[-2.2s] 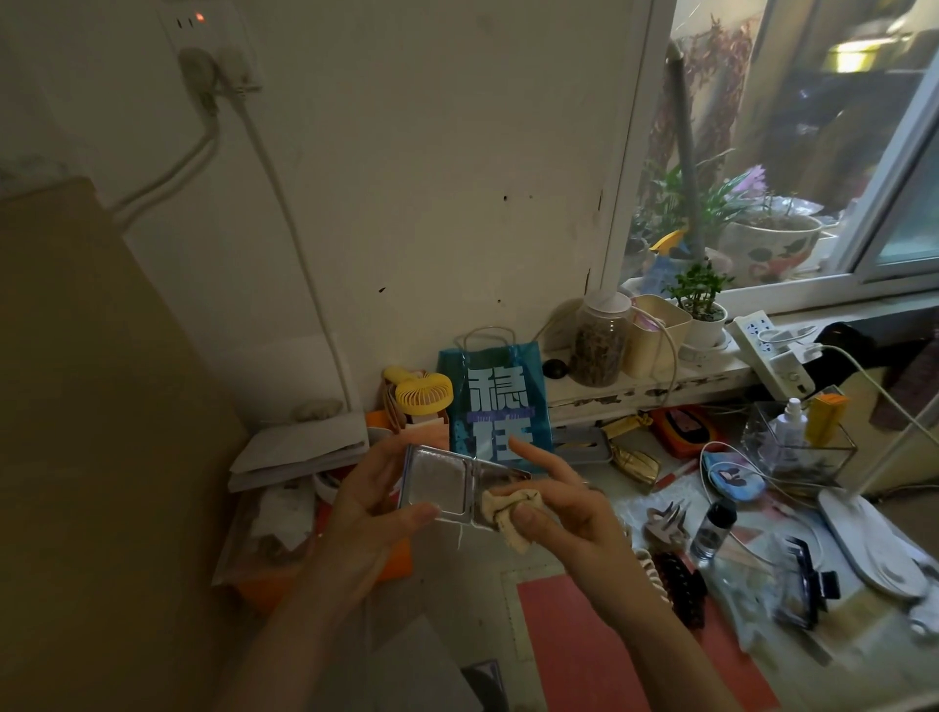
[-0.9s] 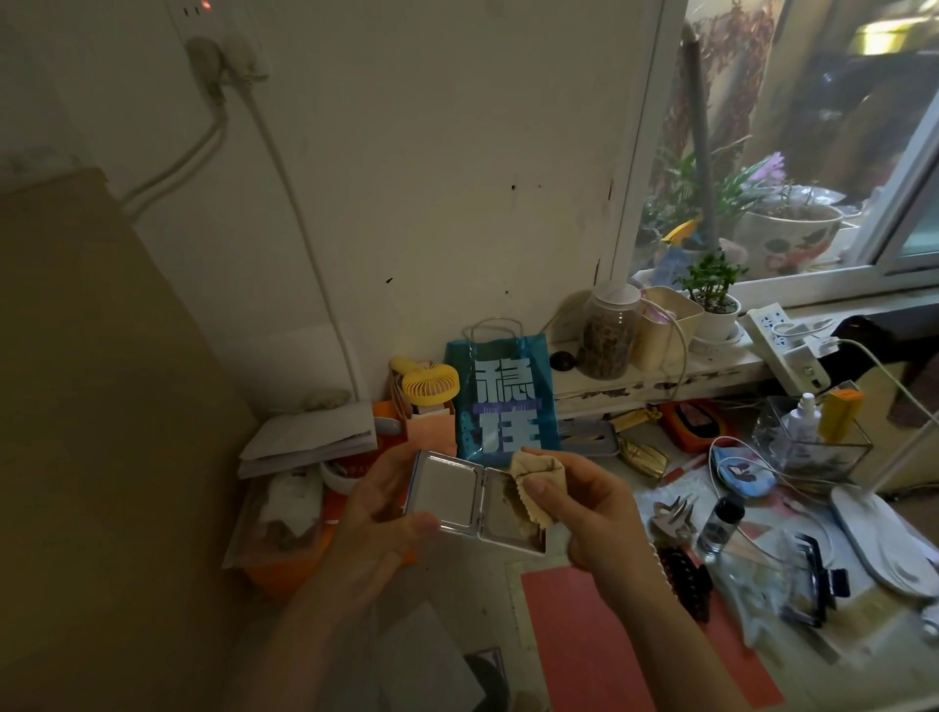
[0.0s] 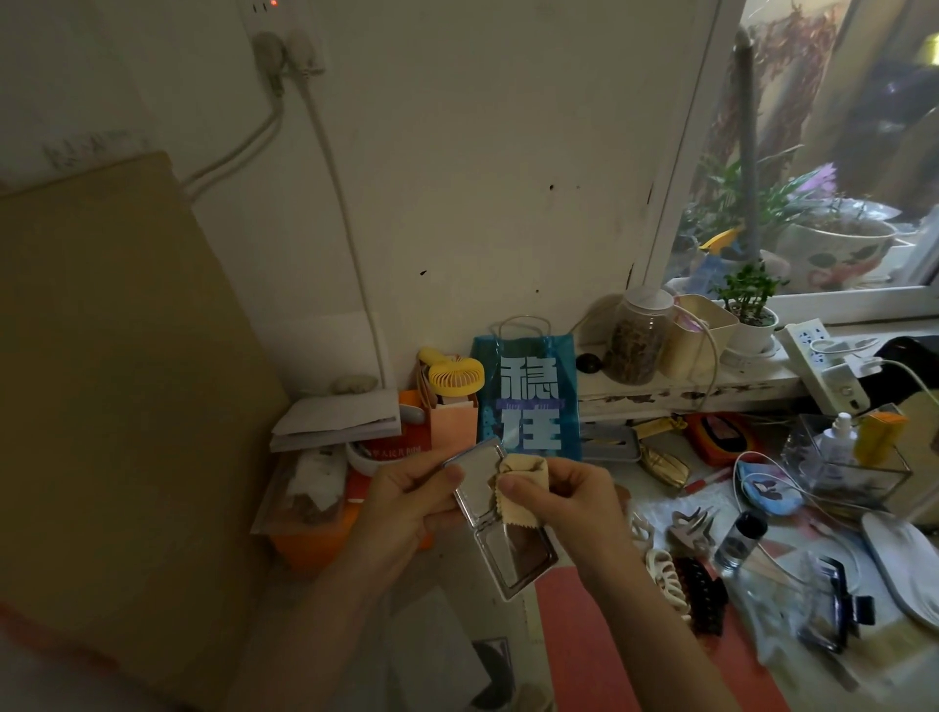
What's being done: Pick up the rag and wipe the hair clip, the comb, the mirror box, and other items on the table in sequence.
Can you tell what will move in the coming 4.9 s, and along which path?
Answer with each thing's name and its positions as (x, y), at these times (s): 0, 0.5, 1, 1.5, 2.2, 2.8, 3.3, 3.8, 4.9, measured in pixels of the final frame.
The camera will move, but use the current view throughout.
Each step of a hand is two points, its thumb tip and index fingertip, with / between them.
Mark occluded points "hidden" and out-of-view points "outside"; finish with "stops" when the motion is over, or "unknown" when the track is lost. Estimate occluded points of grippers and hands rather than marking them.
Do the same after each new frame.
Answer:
silver folding mirror box: (493, 521) (500, 509) (491, 516) (495, 529) (492, 533) (510, 546) (525, 589) (510, 643) (606, 629)
beige rag: (522, 487) (533, 487) (532, 474) (501, 481) (501, 508) (542, 498) (574, 571) (563, 644) (658, 652)
left hand: (462, 469)/(477, 444) (480, 503)/(483, 455) (469, 510)/(480, 468) (474, 521)/(488, 480) (474, 520)/(488, 483) (491, 535)/(501, 491) (480, 611)/(484, 586) (464, 636)/(462, 618) (574, 608)/(568, 590)
right hand: (502, 483)/(504, 486) (516, 477)/(519, 478) (516, 463)/(543, 434) (487, 475)/(499, 464) (491, 502)/(495, 490) (530, 493)/(533, 468) (563, 555)/(564, 553) (556, 630)/(553, 633) (651, 642)/(655, 627)

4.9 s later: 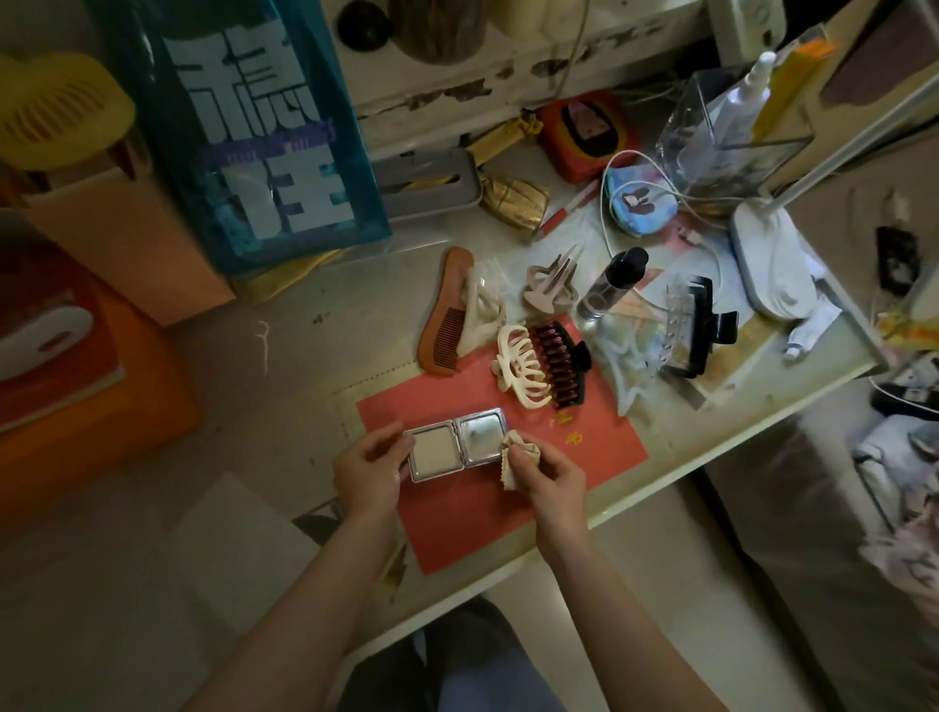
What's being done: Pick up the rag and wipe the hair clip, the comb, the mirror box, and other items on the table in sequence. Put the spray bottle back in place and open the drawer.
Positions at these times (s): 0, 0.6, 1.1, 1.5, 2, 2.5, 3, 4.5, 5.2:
beige rag: (516, 458) (502, 469) (487, 480) (316, 599) outside outside outside hidden hidden
left hand: (414, 439)/(404, 419) (415, 459)/(393, 425) (352, 481)/(332, 454) (293, 564)/(288, 532) outside outside outside (368, 423)/(355, 376) (592, 259)/(568, 221)
right hand: (508, 449)/(512, 432) (497, 456)/(500, 437) (483, 461)/(487, 440) (339, 549)/(333, 543) outside/(131, 705) outside (101, 701)/(108, 700) (507, 448)/(521, 384) (613, 294)/(636, 252)

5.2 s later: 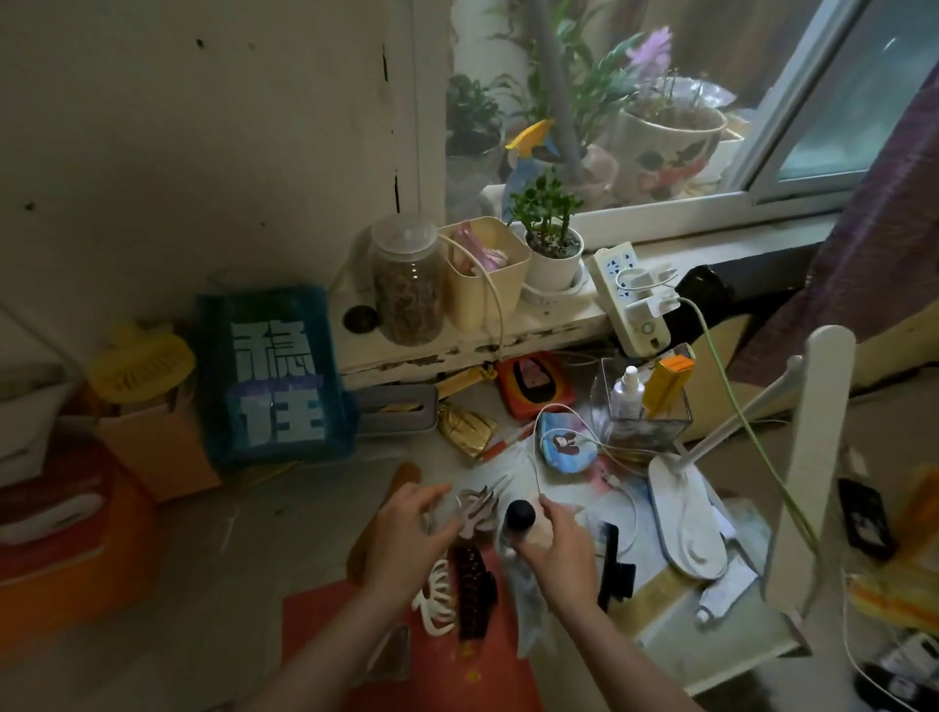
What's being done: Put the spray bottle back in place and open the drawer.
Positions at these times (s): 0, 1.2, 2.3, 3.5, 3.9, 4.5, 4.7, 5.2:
small clear spray bottle with black top: (515, 531) (495, 512) (470, 590) outside outside outside outside outside
left hand: (465, 516)/(454, 481) (478, 442)/(488, 403) (439, 485)/(460, 452) outside outside outside outside outside
right hand: (507, 536)/(537, 498) (468, 519)/(474, 465) (465, 543)/(454, 459) outside outside outside outside outside

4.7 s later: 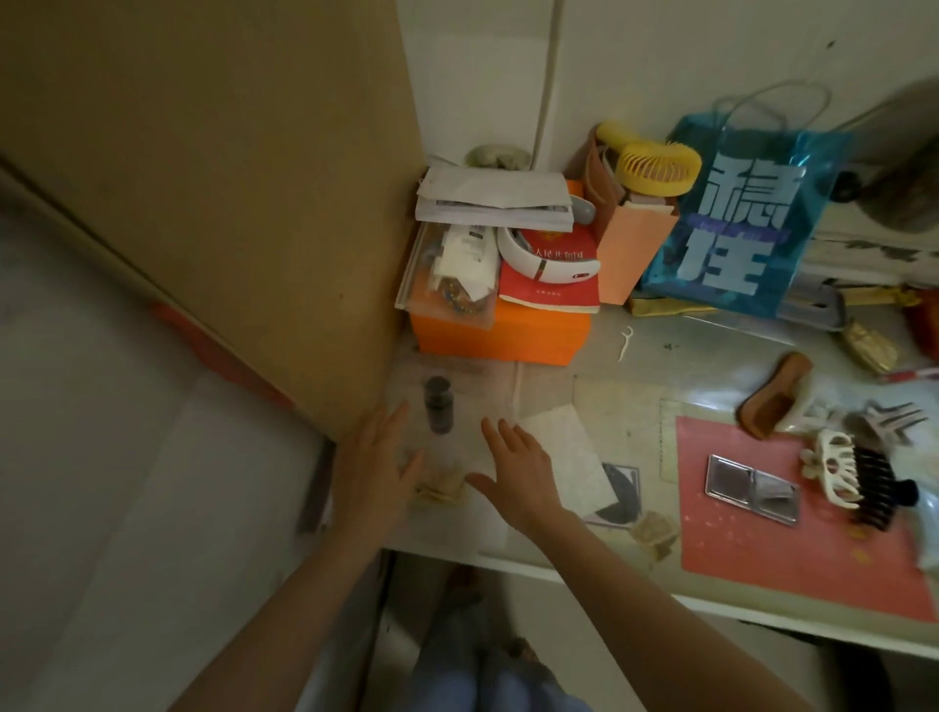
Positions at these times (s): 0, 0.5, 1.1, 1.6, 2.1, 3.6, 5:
white desk drawer: hidden hidden (429, 563) (429, 563) (440, 539) (438, 537) (423, 573)
left hand: (425, 447)/(406, 402) (434, 643)/(409, 581) (421, 627)/(399, 584) (426, 562)/(403, 534) (431, 526)/(426, 522) (414, 580)/(421, 613) (373, 669)/(312, 635)
right hand: (464, 467)/(487, 413) (491, 604)/(485, 536) (469, 661)/(464, 600) (455, 622)/(460, 573) (468, 596)/(479, 554) (479, 601)/(500, 580) (474, 707)/(494, 689)

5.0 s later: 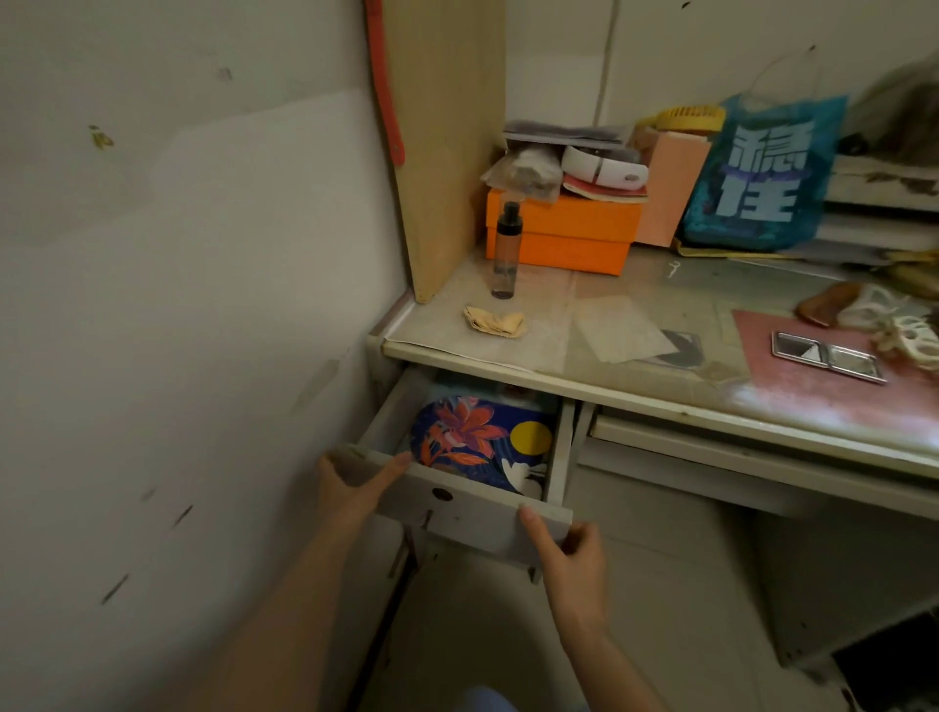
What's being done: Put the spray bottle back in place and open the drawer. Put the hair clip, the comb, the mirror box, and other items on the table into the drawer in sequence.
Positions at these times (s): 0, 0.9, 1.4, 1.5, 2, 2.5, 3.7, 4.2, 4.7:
white desk drawer: (458, 499) (475, 452) stops
taupe pronged hair clip: hidden hidden outside outside outside outside outside (888, 231) (854, 243)
left hand: (414, 456)/(348, 453) (534, 421)/(508, 364) (699, 344)/(678, 313) (741, 318)/(710, 298) outside/(921, 239) outside/(918, 272) outside (911, 229)/(880, 217) (864, 243)/(850, 224)
right hand: (523, 512)/(545, 524) (632, 458)/(658, 409) (768, 380)/(796, 338) (816, 368)/(849, 326) outside outside outside outside/(936, 248) (888, 284)/(893, 308)

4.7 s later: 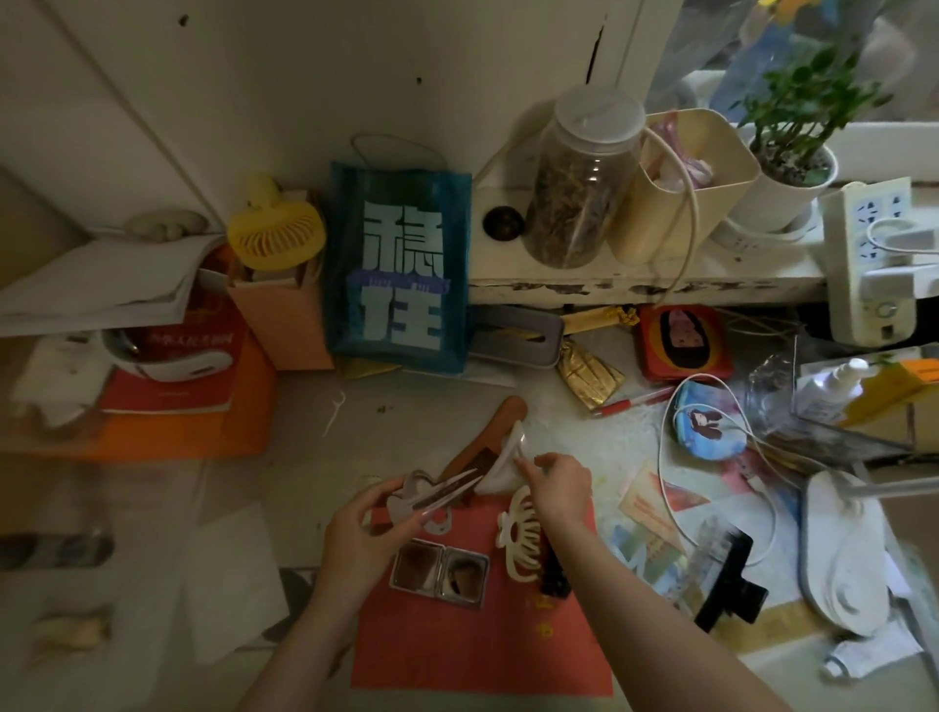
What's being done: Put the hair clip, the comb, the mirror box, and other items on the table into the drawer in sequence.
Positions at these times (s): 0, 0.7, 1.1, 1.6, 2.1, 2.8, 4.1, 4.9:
taupe pronged hair clip: (427, 499) (424, 501) (401, 528) (228, 679) outside outside outside outside
cream triangular hair clip: (506, 464) (517, 472) (494, 490) (393, 580) outside outside outside outside
left hand: (425, 516)/(417, 482) (428, 518)/(412, 485) (406, 555)/(382, 511) (241, 698)/(209, 657) outside outside outside outside
right hand: (518, 450)/(534, 457) (538, 452)/(537, 466) (514, 482)/(526, 475) (403, 584)/(405, 557) outside outside outside outside

